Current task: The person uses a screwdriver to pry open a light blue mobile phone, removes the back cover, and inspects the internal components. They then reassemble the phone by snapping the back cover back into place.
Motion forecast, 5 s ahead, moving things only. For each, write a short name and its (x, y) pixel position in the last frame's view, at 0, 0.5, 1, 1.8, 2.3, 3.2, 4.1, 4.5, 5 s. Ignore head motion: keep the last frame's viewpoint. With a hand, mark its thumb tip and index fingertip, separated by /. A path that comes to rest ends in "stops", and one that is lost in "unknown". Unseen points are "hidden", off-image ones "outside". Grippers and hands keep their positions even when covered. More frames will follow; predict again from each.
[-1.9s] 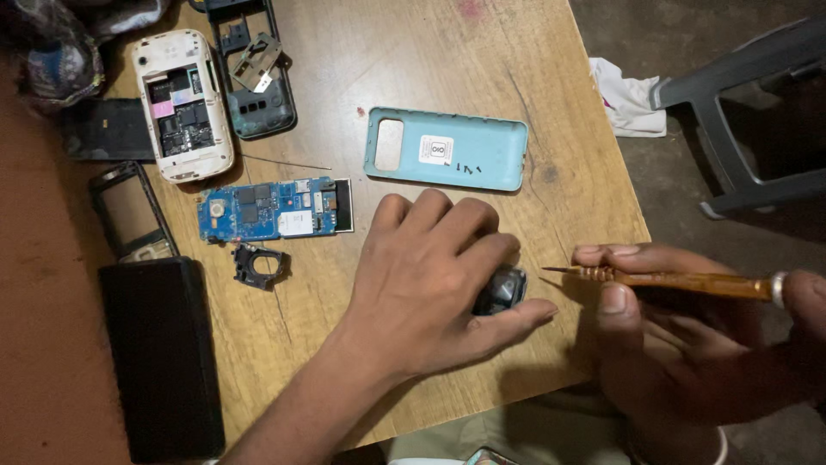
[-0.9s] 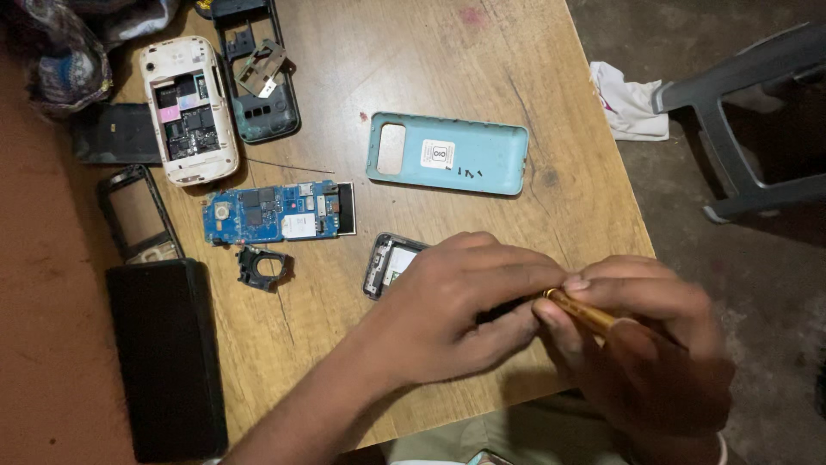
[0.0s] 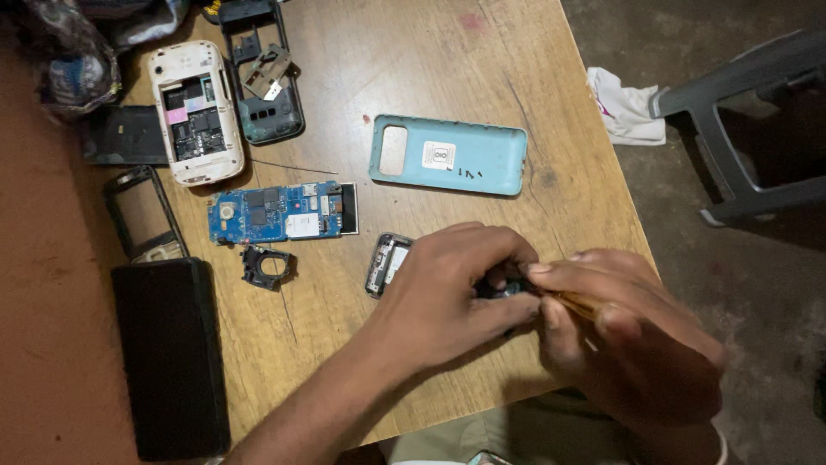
gold precision screwdriver: (578, 304) (580, 307) (595, 289) (591, 296) (587, 292) (604, 281) (641, 302) (659, 280) (546, 253)
light blue keypad phone: (432, 279) (434, 281) (431, 279) (459, 289) (457, 291) (459, 290) (469, 301) (459, 293) (453, 297)
left hand: (537, 304)/(530, 270) (535, 305)/(520, 289) (543, 308)/(573, 248) (548, 345)/(557, 205) (474, 358)/(477, 266) (475, 352)/(478, 265) (509, 298)/(502, 281) (474, 206)/(468, 150) (464, 351)/(460, 257)
right hand: (545, 315)/(623, 298) (544, 322)/(615, 312) (576, 305)/(650, 280) (563, 309)/(654, 287) (565, 311)/(639, 276) (558, 285)/(653, 268) (587, 297)/(693, 279) (619, 291)/(737, 285) (551, 267)/(585, 247)

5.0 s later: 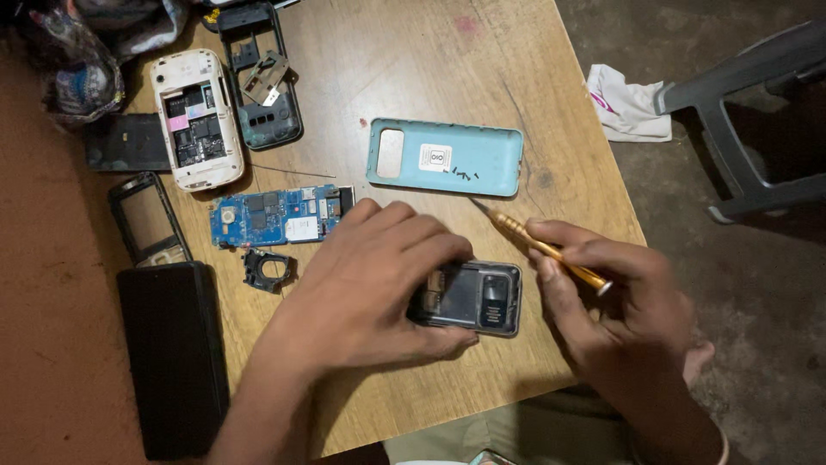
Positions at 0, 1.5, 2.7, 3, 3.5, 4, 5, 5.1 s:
gold precision screwdriver: (545, 249) (510, 244) (510, 244) (510, 244) (510, 244) hidden hidden hidden
light blue keypad phone: (449, 293) (404, 193) (476, 227) (463, 210) (471, 218) (456, 217) (441, 210) (440, 202)
left hand: (461, 347)/(457, 254) (386, 201)/(374, 102) (500, 255)/(453, 130) (486, 230)/(410, 107) (498, 238)/(440, 114) (483, 228)/(421, 111) (463, 209)/(401, 112) (462, 210)/(401, 107)
right hand: (547, 263)/(580, 242) (524, 283)/(524, 265) (548, 298)/(560, 272) (549, 286)/(545, 245) (501, 325)/(497, 272) (495, 329)/(486, 281) (483, 312)/(474, 268) (482, 313)/(475, 267)

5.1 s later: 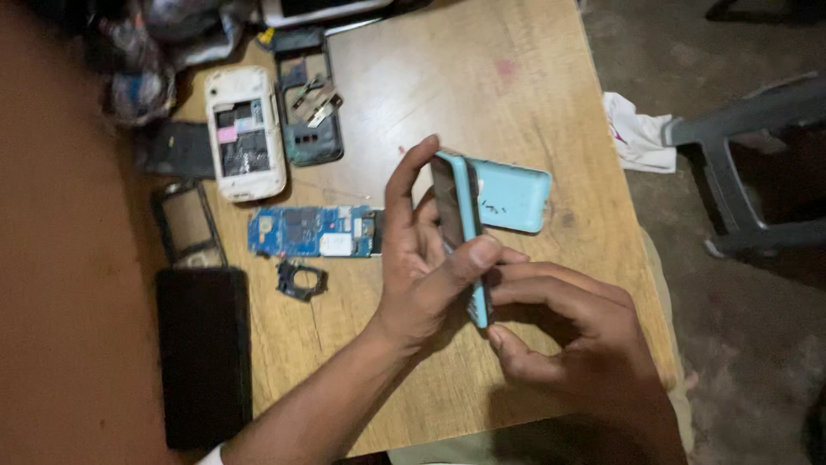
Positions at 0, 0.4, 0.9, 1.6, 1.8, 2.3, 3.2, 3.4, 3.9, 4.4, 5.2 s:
light blue keypad phone: (465, 235) (467, 235) (467, 233) (475, 236) (498, 221) (535, 201) (520, 196) (521, 199) (510, 192) (513, 199) (475, 221)
left hand: (487, 245)/(432, 143) (492, 246)/(432, 141) (488, 240)/(434, 135) (506, 250)/(448, 139) (513, 299)/(459, 145) (510, 323)/(512, 151) (506, 314)/(500, 146) (502, 309)/(494, 159) (499, 299)/(473, 139) (499, 303)/(475, 138) (476, 282)/(451, 135)
right hand: (496, 342)/(492, 298) (494, 341)/(493, 299) (497, 339)/(498, 300) (501, 337)/(506, 298) (519, 322)/(528, 285) (516, 309)/(535, 271) (502, 319)/(525, 272) (504, 314)/(528, 271) (505, 318)/(519, 268) (507, 318)/(523, 279) (488, 336)/(492, 298)

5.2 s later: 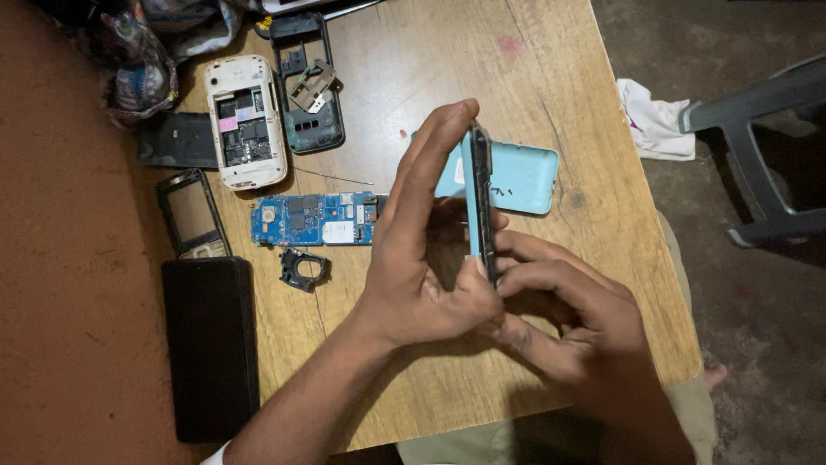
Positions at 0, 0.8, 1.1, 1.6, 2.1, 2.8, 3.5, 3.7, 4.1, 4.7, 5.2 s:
light blue keypad phone: (479, 209) (451, 227) (518, 230) (542, 258) (536, 251) (518, 287) (502, 224) (474, 222) (459, 220) (462, 222) (479, 233)
left hand: (480, 273)/(451, 120) (399, 189)/(407, 152) (473, 226)/(452, 145) (539, 318)/(538, 199) (520, 306)/(542, 197) (546, 333)/(547, 241) (515, 223)/(410, 123) (514, 232)/(401, 135) (510, 234)/(425, 119) (509, 253)/(452, 135) (496, 275)/(477, 131)
right hand: (494, 327)/(498, 289) (474, 331)/(486, 297) (587, 288)/(616, 249) (627, 322)/(635, 266) (614, 296)/(626, 240) (613, 295)/(592, 236) (591, 307)/(610, 270) (536, 309)/(552, 275) (515, 311)/(522, 277) (504, 324)/(502, 267) (497, 345)/(525, 218)

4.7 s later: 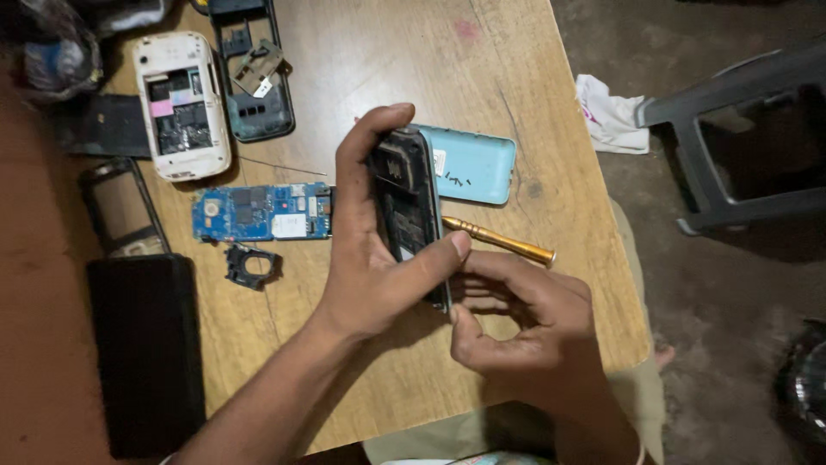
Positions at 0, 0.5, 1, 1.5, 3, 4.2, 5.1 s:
light blue keypad phone: (413, 213) (430, 224) (464, 239) (474, 240) (444, 216) (422, 191) (424, 194)
left hand: (459, 245)/(399, 121) (445, 267)/(424, 116) (474, 292)/(480, 145) (454, 326)/(462, 142) (450, 288)/(412, 109) (436, 264)/(362, 79) (404, 203)/(362, 102)
right hand: (458, 317)/(456, 259) (451, 338)/(478, 209) (477, 307)/(500, 219) (479, 307)/(519, 201) (474, 304)/(497, 209) (450, 308)/(462, 226) (454, 310)/(471, 218)

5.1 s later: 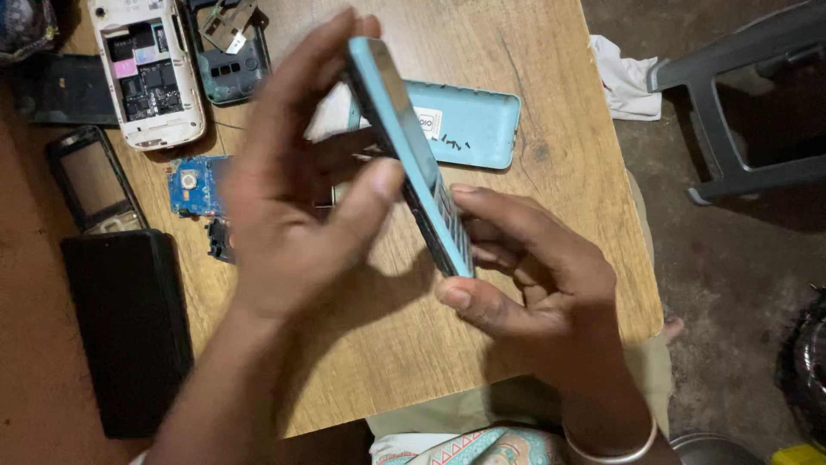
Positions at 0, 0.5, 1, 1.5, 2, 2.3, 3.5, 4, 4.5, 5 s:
light blue keypad phone: (413, 161) (408, 152) (409, 156) (414, 157) (403, 149) (411, 144) (401, 152) (405, 151) stops
blue circuit board with screen: (206, 186) (259, 179) (243, 149) (102, 99) (88, 63) (92, 33) outside outside outside (66, 24)
small black plastic speaker bracket: (221, 240) (218, 215) (216, 196) (72, 174) (90, 156) hidden hidden hidden hidden hidden
dark phone housing frame: (232, 39) (232, 39) (232, 39) (232, 39) (232, 39) (232, 39) outside (118, 11) outside (110, 23)
white phone with open back: (147, 72) (147, 72) (147, 72) (147, 72) (147, 72) (147, 72) (147, 72) (147, 72) outside (130, 10)
left hand: (389, 171)/(340, 53) (272, 225)/(243, 145) (259, 189)/(218, 116) outside/(54, 33) (41, 48)/outside (33, 7)/outside outside (92, 12)/outside (160, 42)/outside (101, 142)/(37, 147)
right hand: (447, 290)/(466, 190) (461, 276)/(485, 187) (468, 279)/(495, 187) (471, 283)/(500, 186) (461, 270)/(492, 175) (464, 263)/(498, 168) (459, 265)/(495, 170) (462, 267)/(498, 172) (464, 265)/(500, 169) (464, 257)/(500, 168)

